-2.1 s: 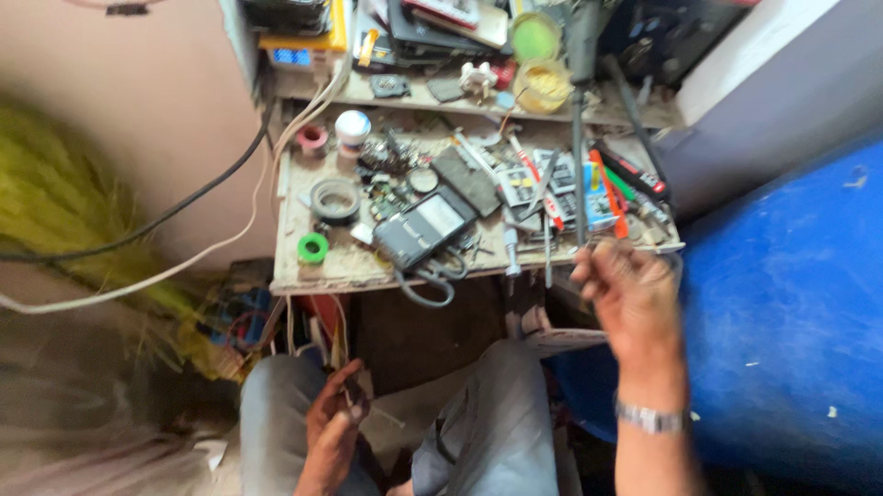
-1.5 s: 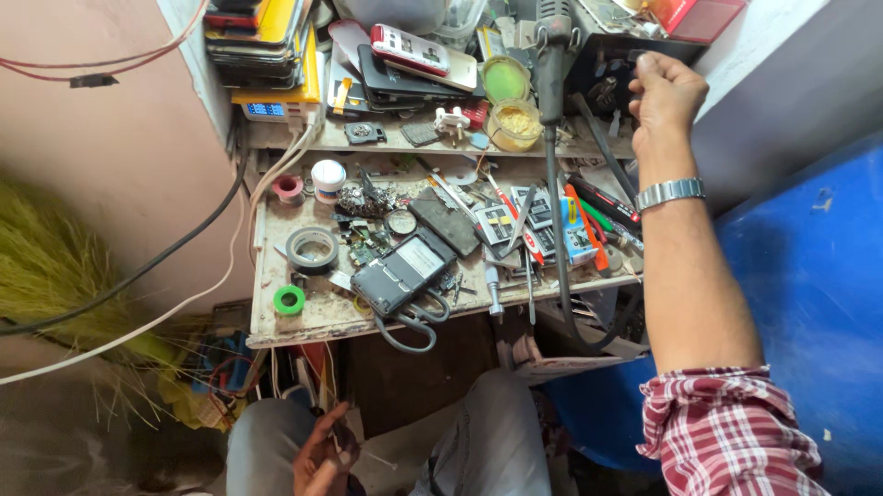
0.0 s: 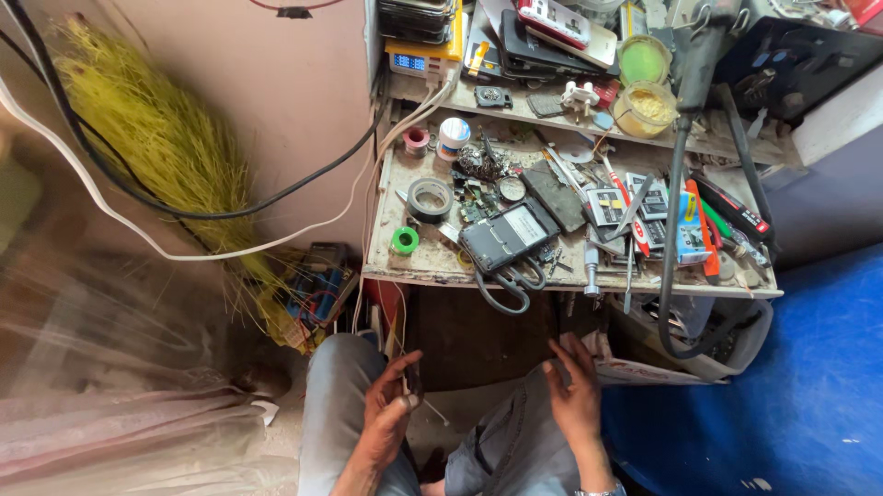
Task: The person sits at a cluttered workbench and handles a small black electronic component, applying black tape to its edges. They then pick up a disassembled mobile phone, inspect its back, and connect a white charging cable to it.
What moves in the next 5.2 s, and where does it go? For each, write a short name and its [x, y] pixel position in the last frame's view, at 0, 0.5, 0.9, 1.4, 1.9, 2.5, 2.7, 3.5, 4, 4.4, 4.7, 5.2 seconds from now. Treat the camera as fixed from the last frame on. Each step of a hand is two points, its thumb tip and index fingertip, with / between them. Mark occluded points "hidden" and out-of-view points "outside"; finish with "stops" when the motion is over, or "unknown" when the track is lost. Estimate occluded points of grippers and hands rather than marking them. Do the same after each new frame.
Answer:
right hand: [546, 364]/[553, 346] [525, 367]/[524, 361] [533, 360]/[534, 354] [533, 361]/[534, 357] [532, 362]/[531, 363] [539, 360]/[539, 350] [547, 360]/[551, 342] [542, 362]/[550, 337] [537, 362]/[546, 340] stops

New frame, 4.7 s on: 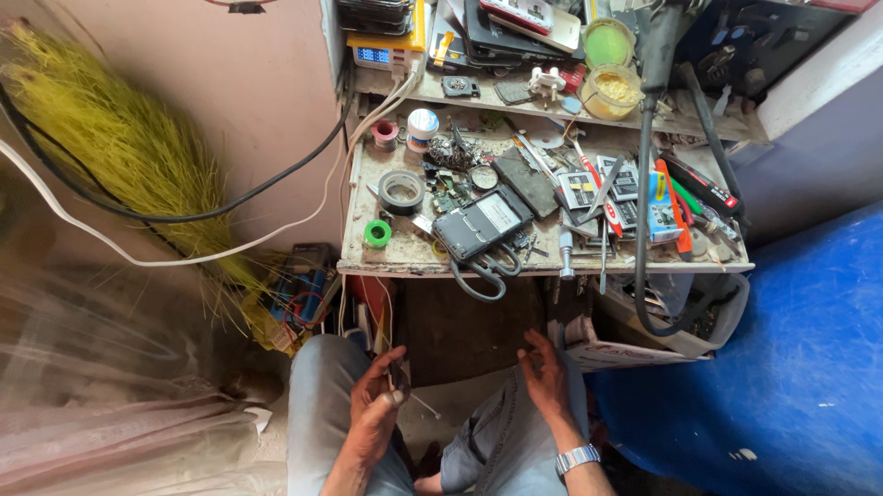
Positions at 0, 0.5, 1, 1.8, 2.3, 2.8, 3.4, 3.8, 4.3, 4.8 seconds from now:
small black phone battery with beige patch: [399, 373] [399, 373] [399, 373] [398, 375] [393, 380] [383, 394] [360, 364] [379, 373] [427, 394] [464, 377]
thin white cable: [390, 331] [391, 330] [391, 330] [388, 332] [381, 341] [383, 350] [375, 347] [398, 327] stops
left hand: [400, 397]/[402, 351] [399, 395]/[400, 351] [398, 396]/[400, 350] [398, 398]/[399, 352] [389, 407]/[396, 353] [378, 421]/[392, 356] [334, 405]/[357, 332] [374, 382]/[371, 341] [421, 403]/[421, 395] [457, 400]/[449, 376]
right hand: [522, 354]/[532, 330] [519, 355]/[529, 332] [518, 356]/[528, 332] [517, 358]/[527, 334] [522, 355]/[533, 330] [520, 355]/[532, 331] [517, 354]/[527, 330] [414, 417]/[419, 381] [444, 404]/[439, 400] [476, 398]/[469, 392]

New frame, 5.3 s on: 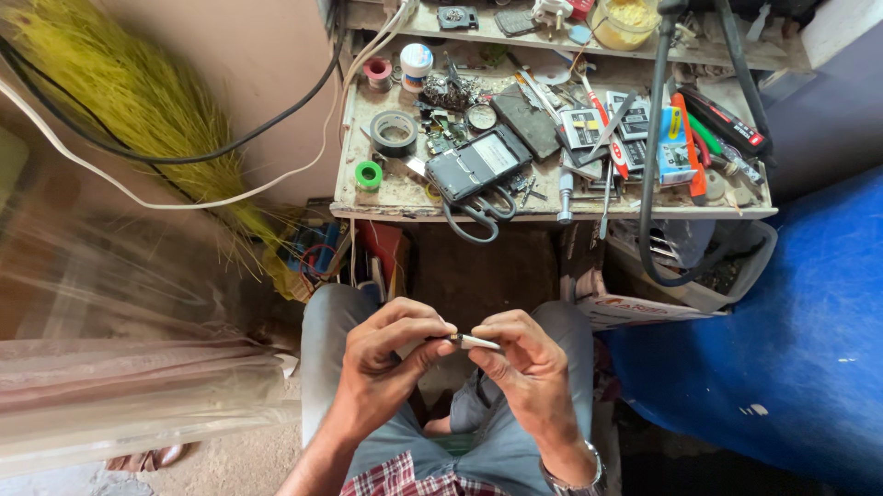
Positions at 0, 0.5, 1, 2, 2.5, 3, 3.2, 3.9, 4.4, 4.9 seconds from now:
small black phone battery with beige patch: [473, 342] [452, 340] [456, 344] [447, 338] [460, 339] [468, 348] [468, 354] [466, 361] [472, 355] [469, 349]
left hand: [453, 349]/[453, 326] [429, 339]/[426, 325] [432, 348]/[432, 331] [456, 347]/[457, 332] [448, 338]/[452, 322] [456, 357]/[455, 336] [459, 363]/[459, 341] [463, 378]/[461, 353] [441, 383]/[456, 359] [444, 374]/[457, 352]
right hand: [474, 356]/[475, 340] [473, 360]/[476, 341] [479, 361]/[480, 345] [464, 362]/[463, 341] [480, 354]/[476, 326] [471, 366]/[474, 345] [472, 369]/[478, 352] [470, 373]/[482, 354] [487, 374]/[488, 357] [470, 384]/[481, 362]

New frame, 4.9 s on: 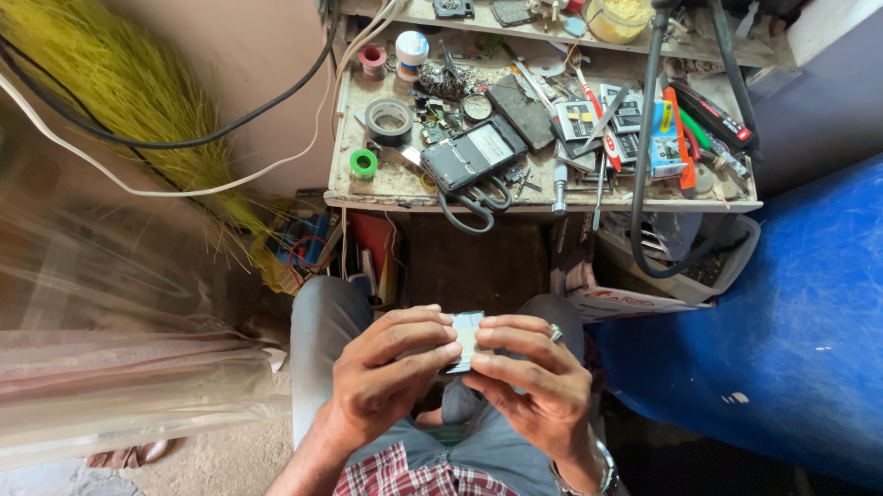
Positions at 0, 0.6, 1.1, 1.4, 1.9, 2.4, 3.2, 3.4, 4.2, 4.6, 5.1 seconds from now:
small black phone battery with beige patch: [465, 342] [464, 346] [466, 360] [467, 362] [468, 361] [468, 363] [472, 363] [471, 361] [467, 350] [466, 342] [470, 340]
left hand: [440, 367]/[453, 345] [460, 348]/[458, 337] [457, 349]/[457, 322] [458, 351]/[457, 329] [461, 353]/[457, 330] [462, 363]/[464, 335] [462, 374]/[469, 334] [460, 374]/[466, 337] [458, 369]/[461, 333] [462, 363]/[459, 326] [465, 365]/[465, 337]
right hand: [466, 377]/[477, 355] [477, 355]/[471, 342] [481, 356]/[476, 327] [481, 357]/[475, 334] [481, 358]/[475, 334] [485, 355]/[479, 333] [490, 366]/[488, 336] [488, 365]/[484, 333] [492, 349]/[497, 327] [488, 340]/[491, 323] [492, 339]/[489, 329]

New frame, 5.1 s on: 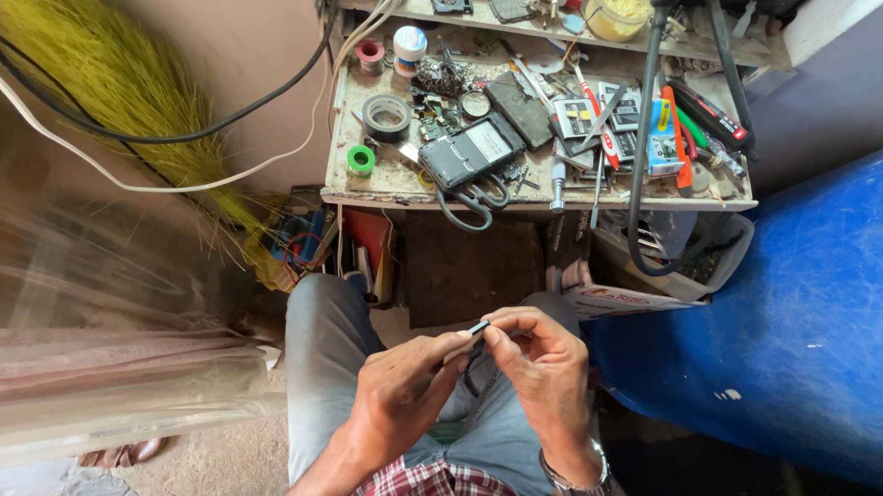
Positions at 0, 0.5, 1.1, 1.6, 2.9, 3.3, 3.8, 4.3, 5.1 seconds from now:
small black phone battery with beige patch: [469, 338] [474, 347] [471, 246] [441, 165] [489, 215] [494, 229] [498, 244] [500, 258] [487, 248]
left hand: [464, 363]/[464, 335] [466, 374]/[470, 339] [455, 264]/[443, 216] [425, 162]/[419, 147] [478, 202]/[491, 188] [478, 219]/[498, 204] [451, 251]/[500, 219] [459, 274]/[501, 234] [472, 230]/[481, 216]
right hand: [491, 336]/[488, 327] [496, 339]/[483, 329] [576, 263]/[564, 245] [702, 171]/[703, 162] [511, 232]/[500, 229] [510, 247]/[502, 236] [508, 262]/[505, 245] [504, 279]/[508, 258] [513, 272]/[501, 263]

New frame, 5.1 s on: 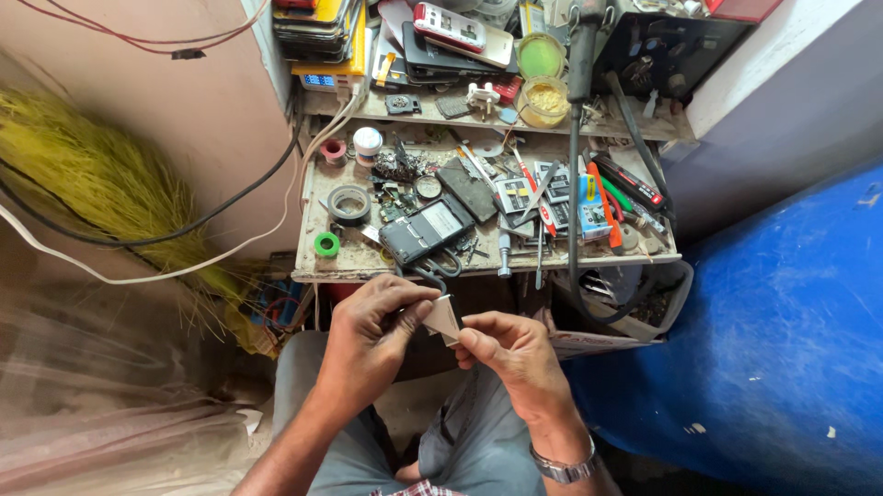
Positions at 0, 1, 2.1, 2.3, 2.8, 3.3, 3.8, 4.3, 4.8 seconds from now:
small black phone battery with beige patch: [441, 318] [406, 228] stops
roll of black tape: [348, 205] [348, 205] [355, 198] [360, 202] [448, 366] [446, 364] [424, 358] [428, 353] [438, 353]
left hand: [425, 306]/[432, 292] [395, 206]/[398, 193] [369, 218]/[361, 203] [363, 239]/[360, 223] [433, 399]/[430, 369] [442, 398]/[431, 359] [419, 381]/[406, 352] [419, 377]/[410, 363] [418, 382]/[411, 366]
right hand: [469, 335]/[459, 327] [644, 217]/[634, 205] [545, 336]/[535, 323] [538, 337]/[527, 326] [455, 353]/[445, 334] [456, 356]/[451, 328] [429, 389]/[441, 357] [431, 383]/[441, 359] [429, 380]/[443, 365]

